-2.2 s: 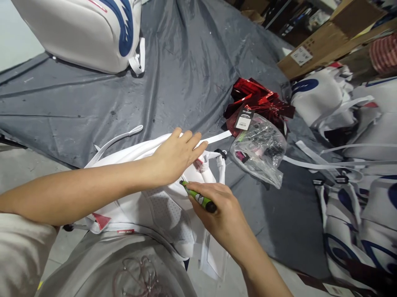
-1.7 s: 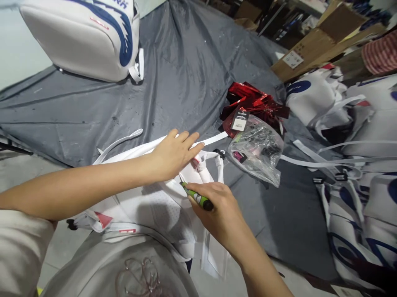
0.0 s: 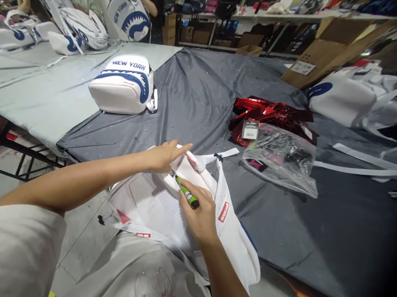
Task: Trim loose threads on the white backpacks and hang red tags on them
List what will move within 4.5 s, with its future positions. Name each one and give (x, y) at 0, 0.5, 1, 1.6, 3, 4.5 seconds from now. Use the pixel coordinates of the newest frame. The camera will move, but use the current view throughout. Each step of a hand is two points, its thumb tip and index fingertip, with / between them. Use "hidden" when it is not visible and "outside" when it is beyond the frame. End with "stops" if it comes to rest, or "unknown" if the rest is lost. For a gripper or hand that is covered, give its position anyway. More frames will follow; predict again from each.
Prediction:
green thread trimming tool: (187, 192) (181, 186) (181, 185) (182, 186) (180, 183) (253, 175)
white shark-print backpack: (181, 210) (176, 206) (173, 202) (173, 200) stops
right hand: (182, 191)/(179, 181) (179, 185)/(176, 177) (178, 184)/(173, 176) (179, 184)/(173, 176) (179, 183)/(173, 174) (243, 177)/(250, 176)

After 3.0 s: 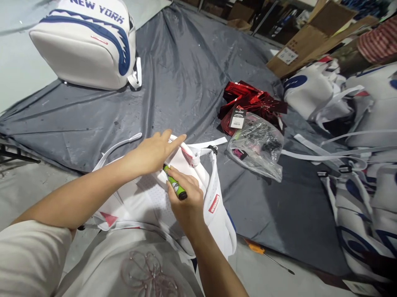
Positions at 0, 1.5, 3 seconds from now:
green thread trimming tool: (175, 182) (236, 162) (191, 175)
small black and pink tag: hidden (227, 164) (174, 171)
right hand: (173, 181)/(167, 172) (227, 165)/(233, 163) (186, 176)/(178, 174)

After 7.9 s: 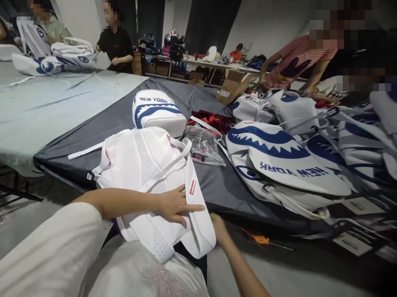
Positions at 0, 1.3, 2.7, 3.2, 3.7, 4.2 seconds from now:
green thread trimming tool: hidden (177, 182) (184, 179) (181, 175) (178, 171) (182, 170)
white shark-print backpack: (152, 186) (137, 180) (133, 172) stops
left hand: (187, 231)/(205, 209) (168, 176)/(158, 169) (162, 176)/(158, 178) stops
right hand: (214, 202)/(212, 207) (174, 177)/(176, 167) (170, 173)/(171, 176) (168, 170)/(170, 175) stops

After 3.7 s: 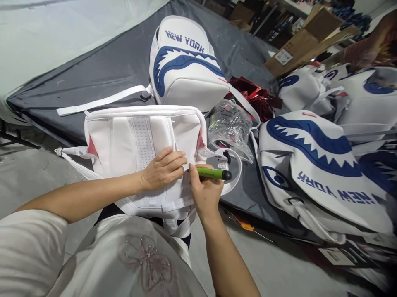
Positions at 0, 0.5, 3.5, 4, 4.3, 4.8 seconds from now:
green thread trimming tool: (210, 172) (216, 173) hidden hidden hidden (201, 203)
white shark-print backpack: (146, 160) (148, 157) (159, 172) (165, 190) (169, 180) (181, 196)
left hand: (183, 171)/(181, 170) (185, 170)/(181, 170) (196, 194)/(185, 180) (188, 166)/(200, 149) (183, 152)/(204, 126) (176, 160)/(203, 130)

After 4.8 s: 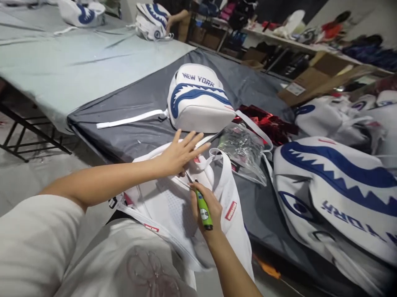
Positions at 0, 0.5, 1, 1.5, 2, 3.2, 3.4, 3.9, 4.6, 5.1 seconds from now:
green thread trimming tool: (203, 207) (205, 171) (202, 170) (201, 171) (200, 171) (203, 171) (213, 178) (206, 177) (204, 177) (203, 176)
white shark-print backpack: (186, 202) (183, 197) (180, 192) (183, 197) (185, 196) (183, 195) (186, 193) (184, 192) (180, 190) (179, 189)
left hand: (184, 169)/(209, 144) (186, 163)/(202, 142) (184, 165)/(204, 142) (182, 161)/(199, 138) (180, 163)/(197, 137) (190, 167)/(208, 142) (190, 166)/(205, 142) (190, 165)/(204, 143) (188, 162)/(204, 143) (188, 158)/(204, 143)
right hand: (193, 191)/(192, 183) (202, 172)/(208, 163) (198, 172)/(206, 161) (198, 171)/(206, 159) (198, 171)/(206, 159) (198, 170)/(206, 162) (203, 172)/(209, 169) (197, 176)/(192, 171) (196, 175)/(190, 174) (196, 176)/(190, 174)

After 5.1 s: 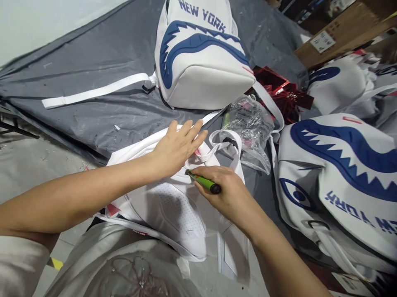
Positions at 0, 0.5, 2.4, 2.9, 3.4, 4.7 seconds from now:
green thread trimming tool: (205, 181) (199, 182) hidden (193, 178) (201, 178) (187, 127)
white shark-print backpack: (172, 196) (170, 196) (165, 176) (176, 193) (176, 192) (180, 202)
left hand: (184, 153)/(207, 132) (185, 151)/(206, 132) (171, 154)/(194, 118) (168, 142)/(191, 124) (163, 149)/(191, 125) (154, 146)/(177, 114)

